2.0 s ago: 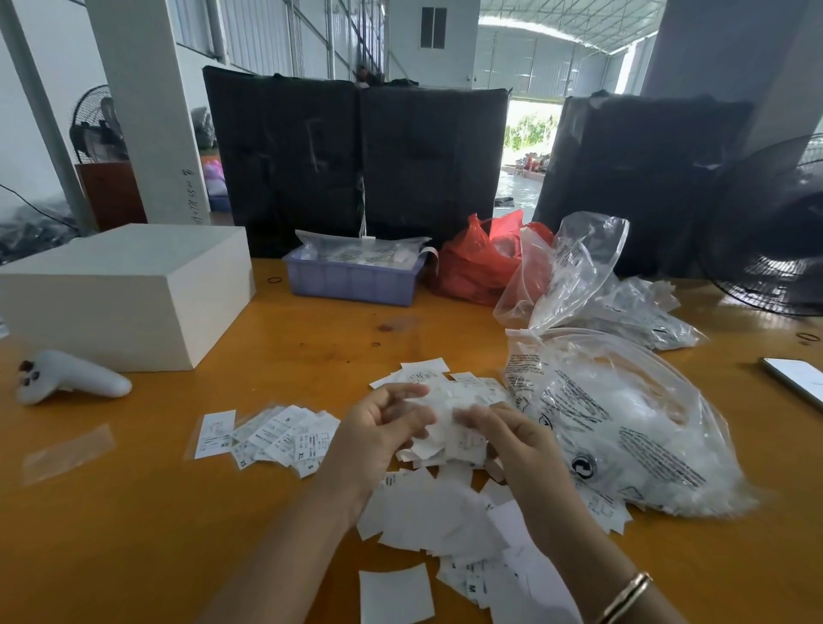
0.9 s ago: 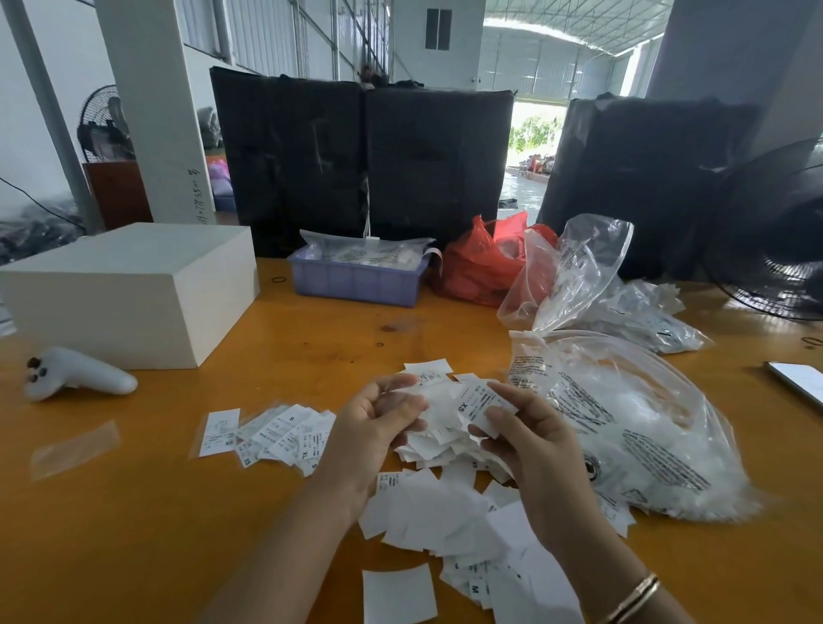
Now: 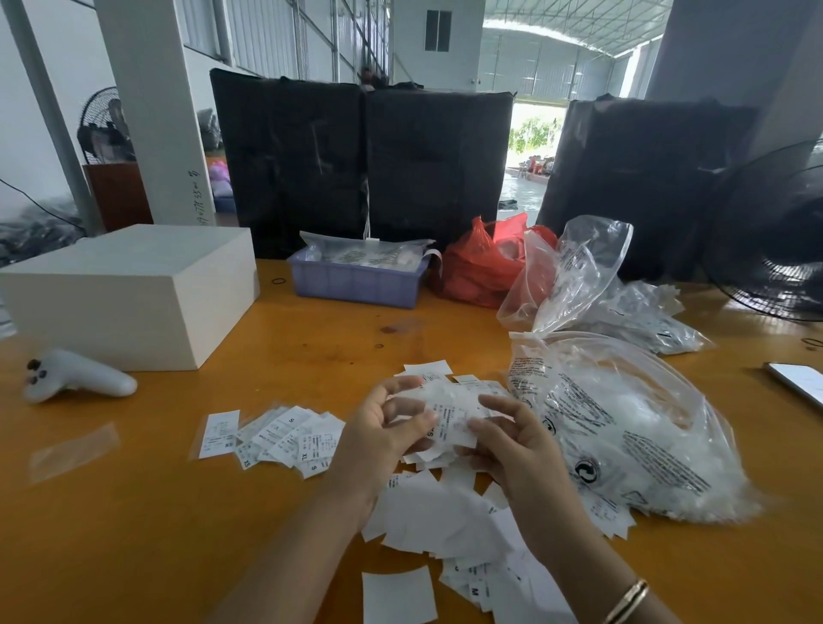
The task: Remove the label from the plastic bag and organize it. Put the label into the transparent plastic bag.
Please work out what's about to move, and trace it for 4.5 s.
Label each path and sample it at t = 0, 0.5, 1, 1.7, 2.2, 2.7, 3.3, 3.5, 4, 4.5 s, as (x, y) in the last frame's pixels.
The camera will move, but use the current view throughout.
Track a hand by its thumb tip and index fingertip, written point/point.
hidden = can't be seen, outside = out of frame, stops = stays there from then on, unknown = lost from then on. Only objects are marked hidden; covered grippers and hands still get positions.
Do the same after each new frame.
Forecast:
white printed size label: (454, 422) (435, 424) (375, 402) hidden hidden (317, 447) stops
small clear plastic sleeve: (424, 416) (424, 422) (373, 402) hidden hidden hidden hidden hidden hidden hidden
small clear plastic sleeve: hidden hidden hidden hidden hidden (449, 436) (430, 433) (389, 397) (363, 389) (385, 394)
left hand: (436, 410)/(422, 380) (448, 420)/(430, 384) (400, 393)/(384, 364) (396, 407)/(398, 386) (411, 415)/(420, 403) (454, 420)/(464, 425) (424, 407)/(431, 409) (400, 383)/(403, 386) (371, 371)/(374, 372) (392, 390)/(396, 390)
right hand: (466, 423)/(473, 401) (463, 429)/(457, 412) (493, 412)/(487, 397) (591, 426)/(577, 385) (590, 412)/(579, 381) (472, 429)/(472, 385) (441, 440)/(433, 451) (466, 413)/(453, 415) (443, 450)/(443, 446) (467, 418)/(458, 432)

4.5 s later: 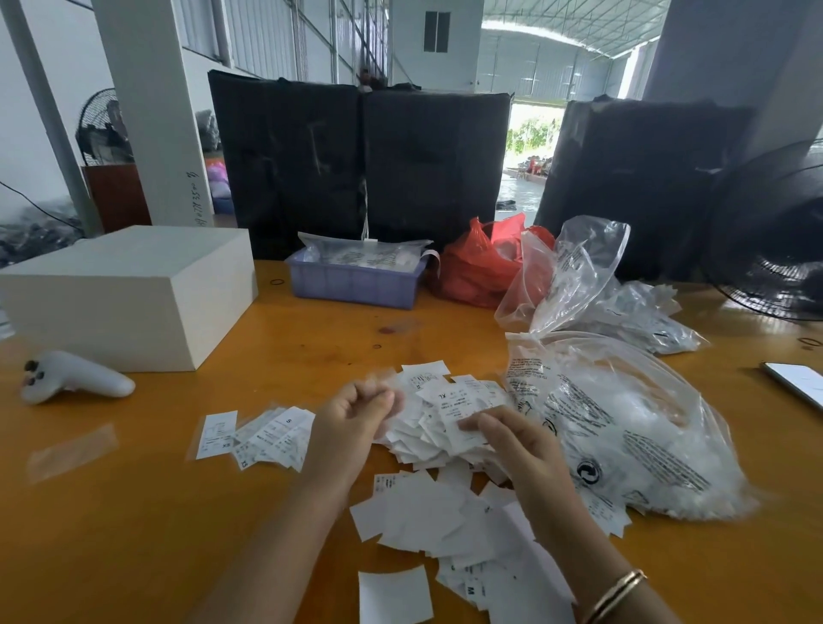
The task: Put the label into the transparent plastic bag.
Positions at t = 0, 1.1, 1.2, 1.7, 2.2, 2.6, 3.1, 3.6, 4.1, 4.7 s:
small clear plastic sleeve: (382, 394) (424, 432) (424, 430) (421, 424) (419, 423) (418, 422) (417, 421) (417, 420) (418, 419) (417, 412)
white printed size label: (459, 414) (481, 404) (475, 411) (471, 418) (476, 414) (467, 429) (479, 412) (479, 413) (468, 424) (466, 418)
left hand: (388, 390)/(392, 390) (442, 437)/(436, 429) (440, 434)/(434, 426) (432, 425)/(429, 417) (431, 423)/(427, 417) (425, 414)/(430, 418) (425, 418)/(428, 415) (424, 409)/(430, 410) (422, 414)/(428, 410) (430, 419)/(426, 405)
right hand: (463, 417)/(454, 432) (486, 403)/(480, 401) (479, 410)/(475, 406) (473, 419)/(472, 411) (474, 417)/(472, 410) (467, 430)/(461, 418) (480, 418)/(475, 409) (480, 419)/(475, 406) (469, 426)/(461, 416) (465, 422)/(457, 412)

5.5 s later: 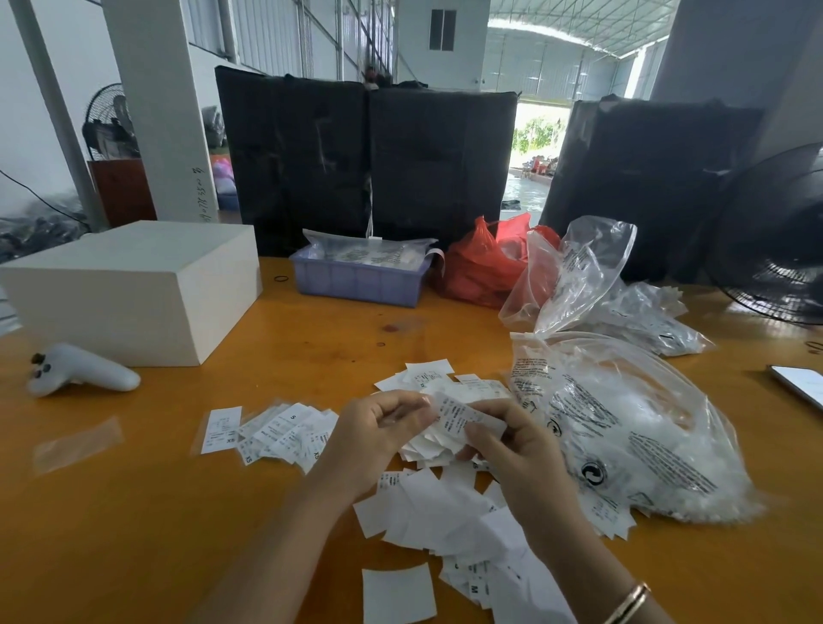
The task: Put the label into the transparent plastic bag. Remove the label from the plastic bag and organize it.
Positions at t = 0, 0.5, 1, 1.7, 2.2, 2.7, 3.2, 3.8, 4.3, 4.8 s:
small clear plastic sleeve: (424, 413) (434, 446) (433, 441) (336, 429) hidden hidden hidden hidden hidden hidden
white printed size label: (467, 421) (456, 446) (434, 445) (336, 432) (332, 436) (327, 441) (322, 445) stops
small clear plastic sleeve: hidden hidden hidden hidden hidden (626, 396) (457, 428) (453, 437) (361, 391) (364, 387)
left hand: (438, 409)/(438, 407) (444, 427)/(451, 426) (441, 409)/(448, 413) (337, 404)/(332, 383) (372, 401)/(370, 383) (413, 420)/(419, 402) (461, 416)/(468, 420) (455, 409)/(454, 413) (360, 366)/(368, 370) (367, 367)/(378, 370)
right hand: (467, 426)/(457, 420) (450, 439)/(447, 428) (446, 440)/(443, 436) (594, 391)/(581, 368) (602, 414)/(588, 394) (595, 374)/(593, 370) (472, 416)/(460, 411) (461, 429)/(456, 429) (449, 440)/(438, 422) (447, 453)/(452, 454)

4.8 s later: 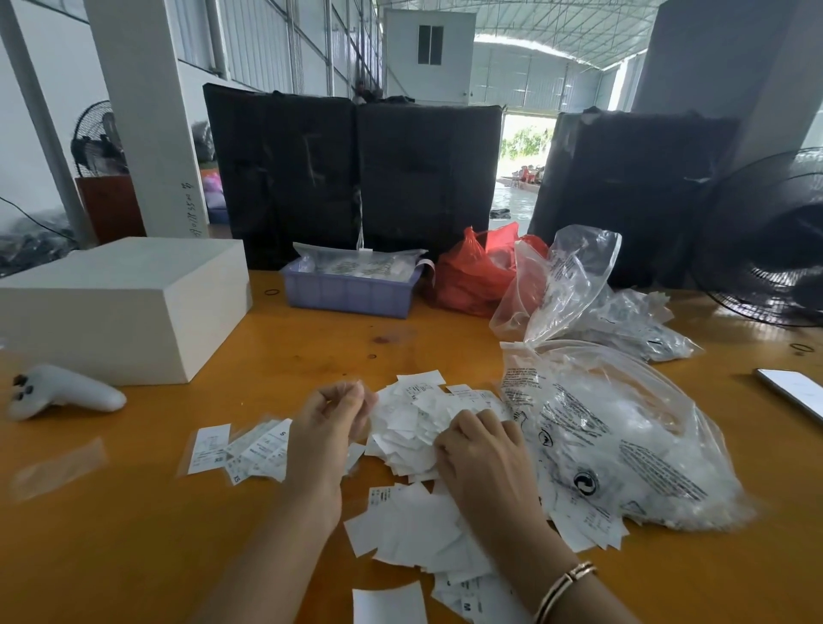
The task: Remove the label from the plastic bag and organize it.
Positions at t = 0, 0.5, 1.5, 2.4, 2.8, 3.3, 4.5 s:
small clear plastic sleeve: (352, 401) (367, 408) (423, 440) (424, 437) (426, 438) (432, 450) (421, 448)
white printed size label: hidden (441, 446) (465, 412) (460, 432) (455, 437) (449, 444) (417, 451)
left hand: (356, 381)/(366, 384) (367, 384)/(375, 391) (444, 442)/(434, 436) (442, 443)/(432, 426) (440, 446)/(433, 432) (441, 439)/(437, 431) (418, 406)/(428, 416)
right hand: (438, 466)/(443, 466) (441, 429)/(447, 450) (476, 423)/(487, 418) (451, 439)/(455, 441) (449, 447)/(447, 446) (441, 451)/(448, 439) (451, 441)/(455, 442)

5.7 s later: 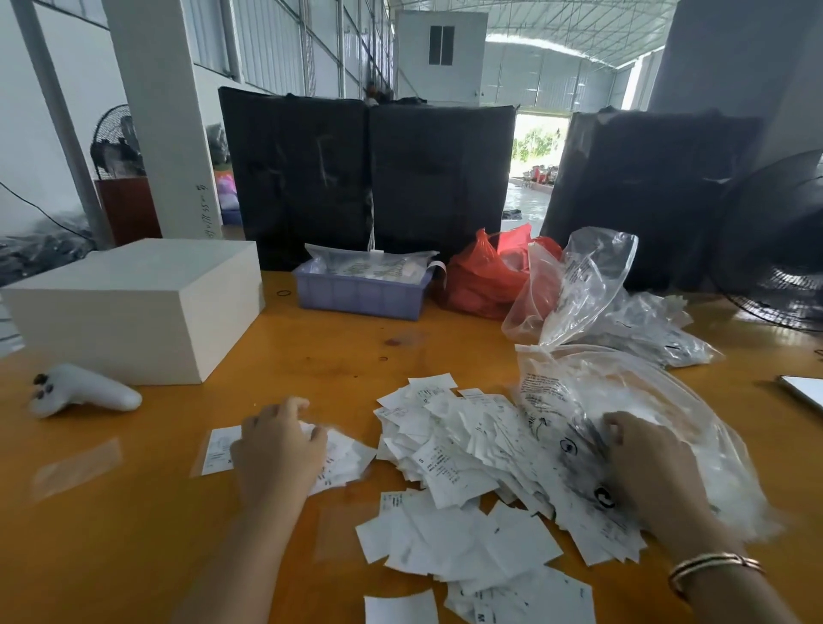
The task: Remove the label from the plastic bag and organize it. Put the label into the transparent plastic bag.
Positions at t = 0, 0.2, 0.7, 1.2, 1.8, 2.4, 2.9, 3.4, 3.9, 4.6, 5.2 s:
small clear plastic sleeve: hidden hidden (459, 431) (443, 452) (379, 406) (407, 418) (424, 443) (440, 461) stops
white printed size label: hidden hidden hidden hidden hidden (460, 461) (513, 415) (485, 429) (492, 424) (505, 417) (491, 427)
left hand: (318, 416)/(303, 397) (331, 411)/(315, 390) (460, 432)/(468, 432) (437, 420)/(443, 426) (383, 390)/(384, 397) (418, 416)/(412, 423) (444, 441)/(438, 440) (467, 460)/(461, 464) (459, 459)/(455, 458) stops
right hand: (627, 430)/(608, 433) (615, 428)/(599, 414) (472, 436)/(463, 423) (460, 441)/(453, 450) (429, 473)/(427, 454) (483, 436)/(473, 436) (502, 425)/(525, 381) (483, 433)/(488, 421) (488, 432)/(489, 414) (500, 424)/(505, 408) (489, 434)/(488, 425)

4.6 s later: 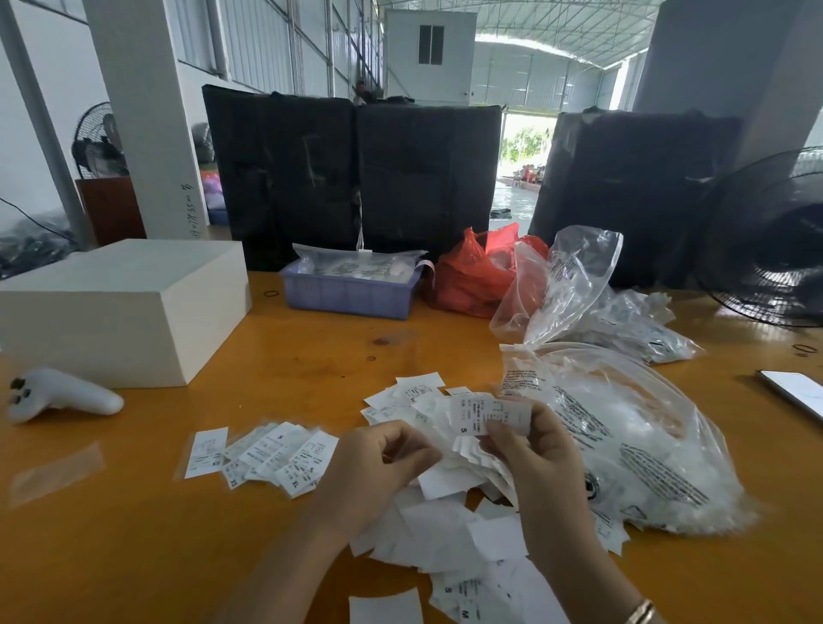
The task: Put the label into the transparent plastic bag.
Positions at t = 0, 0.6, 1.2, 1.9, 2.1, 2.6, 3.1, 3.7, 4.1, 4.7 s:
small clear plastic sleeve: (422, 453) (424, 454) (425, 452) (430, 456) (429, 453) (420, 454) (421, 462) (420, 472) (416, 471) (297, 410)
white printed size label: (490, 416) (476, 426) (457, 439) (436, 452) (433, 448) (423, 448) (422, 457) (421, 469) (417, 469) (299, 408)
left hand: (442, 453)/(435, 455) (445, 457)/(440, 456) (442, 447)/(439, 463) (430, 434)/(443, 452) (429, 431)/(442, 453) (438, 450)/(450, 466) (439, 459)/(450, 474) (443, 480)/(453, 470) (429, 477)/(439, 453) (296, 409)/(300, 404)
right hand: (486, 422)/(489, 407) (475, 433)/(473, 424) (461, 445)/(451, 432) (455, 441)/(444, 437) (453, 441)/(445, 429) (436, 455)/(428, 440) (428, 463)/(430, 468) (428, 479)/(440, 495) (431, 490)/(446, 493) (592, 422)/(575, 409)

